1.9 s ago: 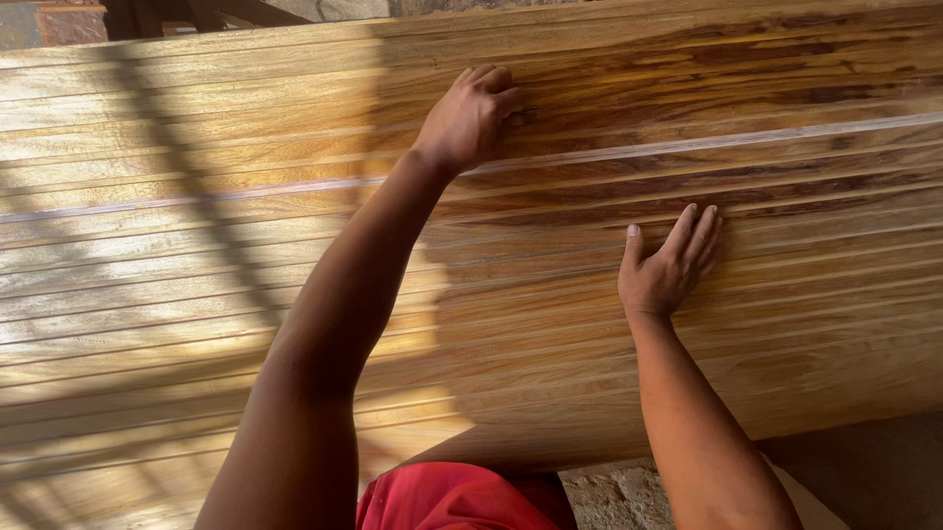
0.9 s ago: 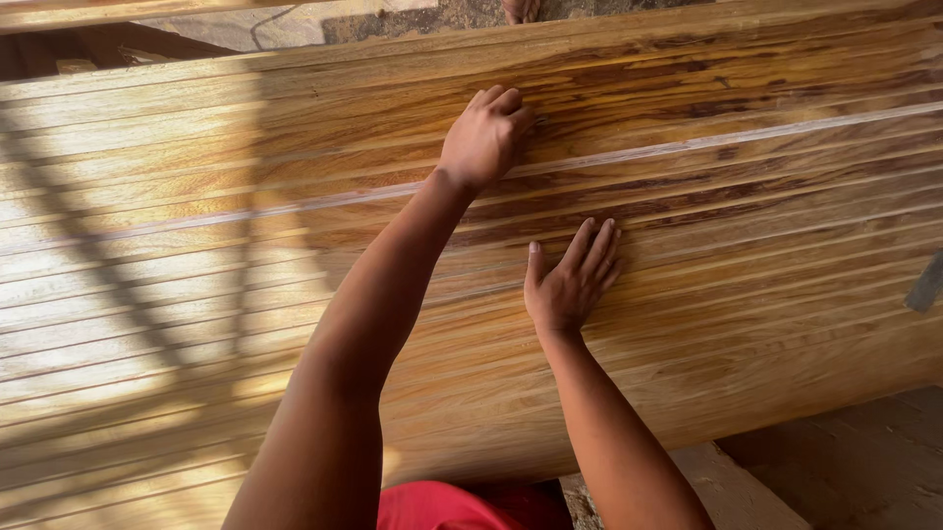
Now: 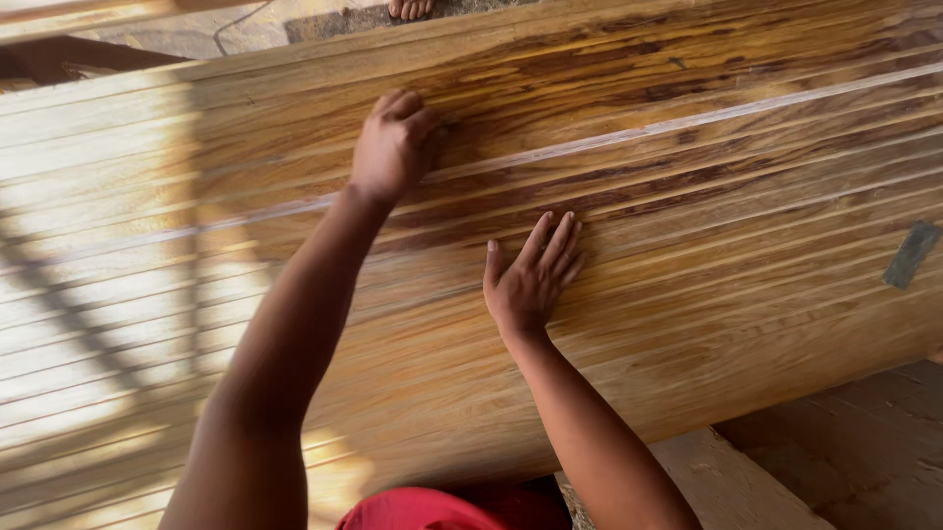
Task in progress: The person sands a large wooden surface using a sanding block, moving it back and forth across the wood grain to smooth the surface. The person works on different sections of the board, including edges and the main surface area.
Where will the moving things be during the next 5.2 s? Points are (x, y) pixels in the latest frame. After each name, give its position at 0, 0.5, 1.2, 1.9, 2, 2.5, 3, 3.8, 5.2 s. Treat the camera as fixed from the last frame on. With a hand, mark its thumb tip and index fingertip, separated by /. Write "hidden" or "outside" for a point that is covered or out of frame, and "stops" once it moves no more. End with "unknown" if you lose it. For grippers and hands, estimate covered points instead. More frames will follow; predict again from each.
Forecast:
folded gray sandpaper: (445, 130) (449, 131) (476, 106) (700, 56) (754, 64) (767, 52) (725, 61) (926, 23) outside
left hand: (446, 132)/(442, 127) (455, 134)/(452, 128) (490, 119)/(495, 109) (671, 82)/(678, 68) (715, 74)/(724, 63) (726, 75)/(733, 64) (715, 75)/(722, 60) (871, 42)/(866, 38) outside
right hand: (498, 244)/(557, 216) (596, 236)/(647, 198) (662, 222)/(713, 184) (668, 228)/(720, 189) (671, 229)/(723, 189) (666, 232)/(718, 192) (824, 213)/(882, 168) (842, 210)/(890, 168) outside

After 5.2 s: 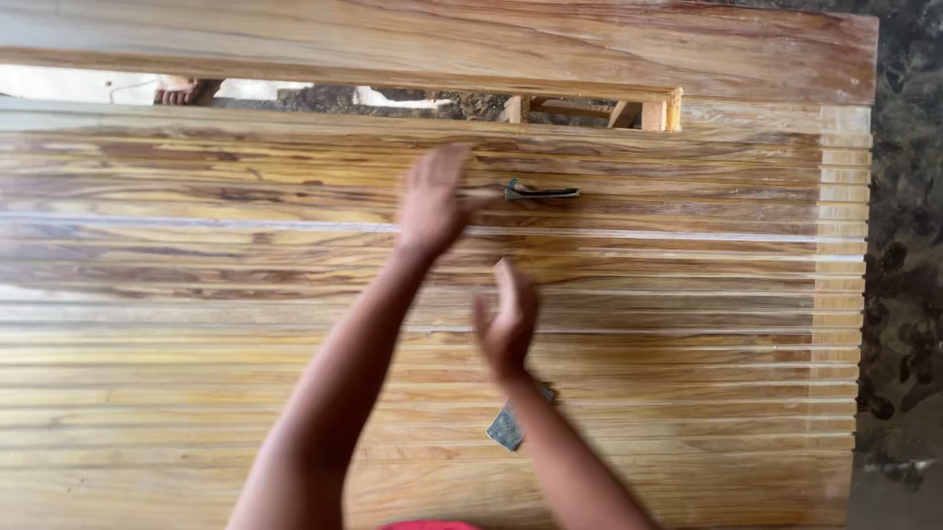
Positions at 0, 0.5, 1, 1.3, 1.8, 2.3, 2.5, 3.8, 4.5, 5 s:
folded gray sandpaper: (539, 191) (471, 188) (578, 197) (481, 190) (439, 192) (293, 178) (528, 187) (864, 187) (872, 179) (926, 185)
left hand: (487, 205)/(457, 155) (324, 230)/(267, 202) (322, 226)/(265, 198) (326, 227)/(270, 194) (327, 228)/(272, 196) (325, 223)/(268, 195) (331, 221)/(274, 192) (659, 225)/(641, 165) (673, 217)/(652, 158) (670, 219)/(653, 160)
right hand: (472, 286)/(499, 259) (465, 190)/(464, 189) (563, 191)/(564, 195) (493, 189)/(489, 195) (459, 189)/(461, 196) (324, 176)/(321, 179) (525, 172)/(517, 173) (846, 184)/(851, 184) (881, 177)/(875, 183) (931, 190)/(920, 194)

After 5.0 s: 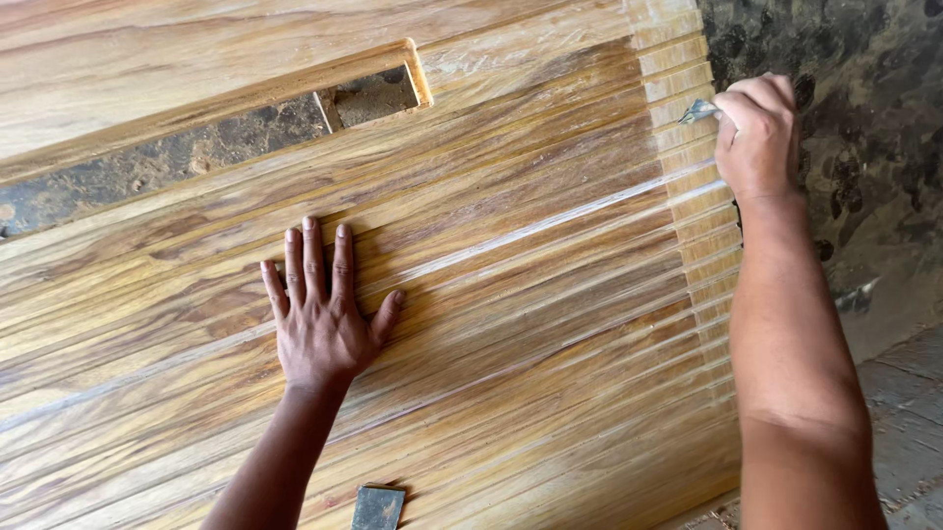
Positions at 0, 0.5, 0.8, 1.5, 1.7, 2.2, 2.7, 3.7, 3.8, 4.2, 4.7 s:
folded gray sandpaper: (709, 109) (605, 149) (557, 172) (689, 98) (691, 97) (626, 111) (595, 140) (628, 117) (629, 105) (653, 92) (641, 106)
left hand: (397, 294)/(340, 228) (393, 294)/(336, 228) (396, 294)/(339, 229) (394, 292)/(340, 228) (397, 291)/(344, 227) (400, 295)/(341, 229) (446, 267)/(388, 212) (637, 130)/(643, 112) (629, 131)/(634, 113) (649, 111)/(656, 95) (641, 123)/(651, 101)
right hand: (717, 111)/(709, 118) (611, 135)/(612, 149) (562, 159)/(566, 169) (702, 95)/(692, 98) (687, 112)/(687, 94) (612, 106)/(610, 111) (692, 233)/(760, 210) (684, 244)/(738, 221) stops

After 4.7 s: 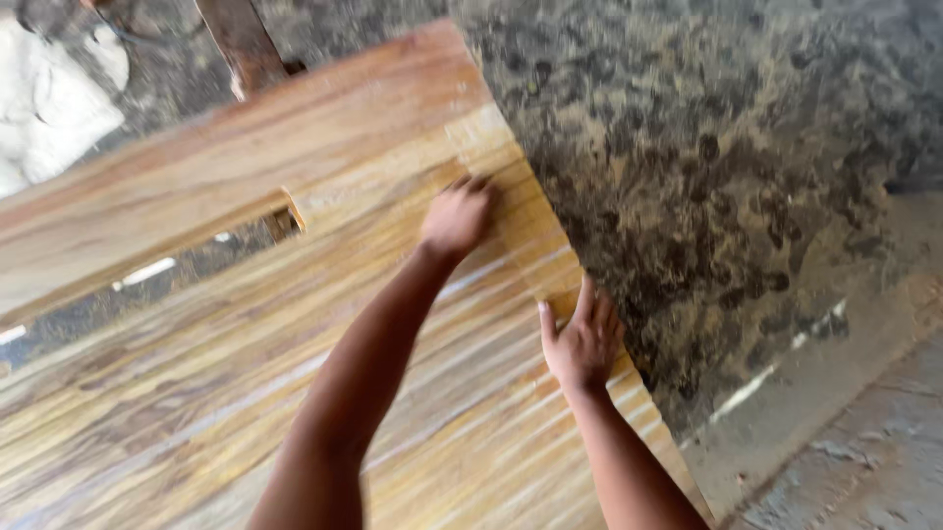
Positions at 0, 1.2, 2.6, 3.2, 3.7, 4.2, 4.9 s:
folded gray sandpaper: (483, 188) (353, 264) (347, 263) (347, 263) (347, 263) (328, 264) (234, 319)
left hand: (490, 201)/(493, 183) (372, 270)/(369, 250) outside/(456, 449) unknown
right hand: (545, 295)/(594, 268) (543, 296)/(588, 267) (546, 295)/(590, 266) (544, 306)/(589, 278) (542, 297)/(585, 269) (327, 311)/(306, 274) (197, 329)/(207, 334)

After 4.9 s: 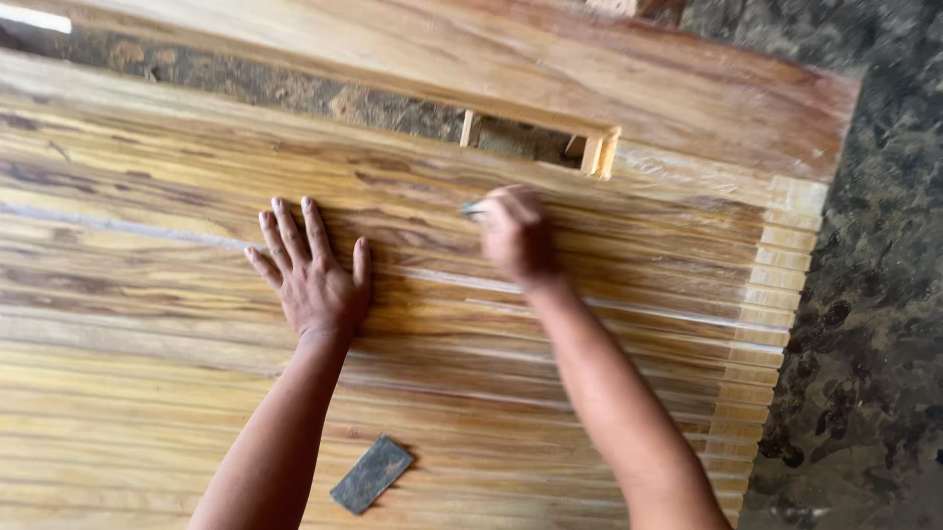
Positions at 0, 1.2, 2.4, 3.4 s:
folded gray sandpaper: (482, 211) (424, 210) (416, 225) (361, 179)
left hand: (362, 243)/(300, 203) (362, 243)/(299, 201) (192, 222)/(123, 181) (179, 200)/(107, 157)
right hand: (482, 208)/(486, 218) (418, 209)/(415, 211) (367, 213)/(370, 212) (319, 155)/(319, 164)

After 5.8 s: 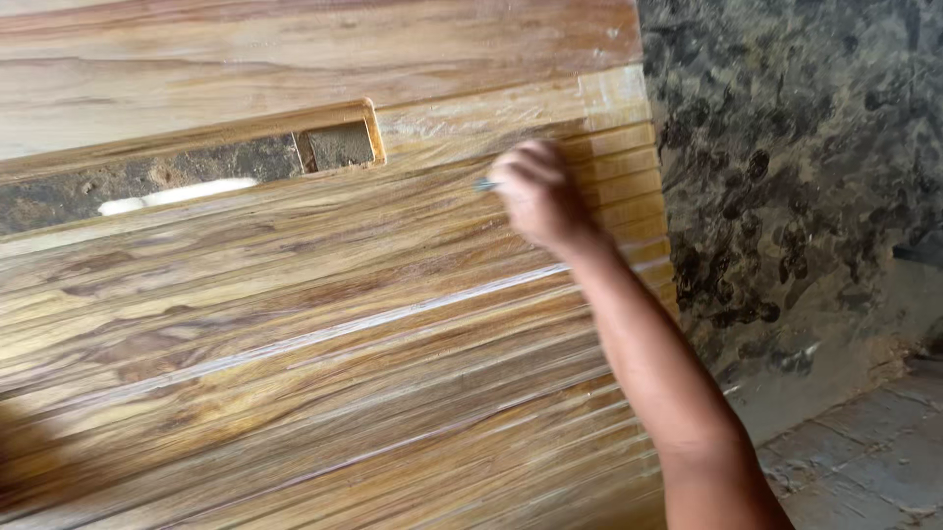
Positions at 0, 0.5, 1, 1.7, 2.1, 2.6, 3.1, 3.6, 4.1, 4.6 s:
folded gray sandpaper: (494, 183) (462, 194) (656, 160) (274, 228) (480, 173) (703, 141) (633, 142) (19, 281) (86, 300) outside
right hand: (505, 168)/(505, 187) (458, 184)/(454, 191) (660, 161)/(654, 163) (277, 226)/(282, 233) (490, 172)/(482, 180) (712, 133)/(707, 131) (642, 144)/(639, 145) (20, 276)/(17, 280) (96, 309)/(93, 307) outside

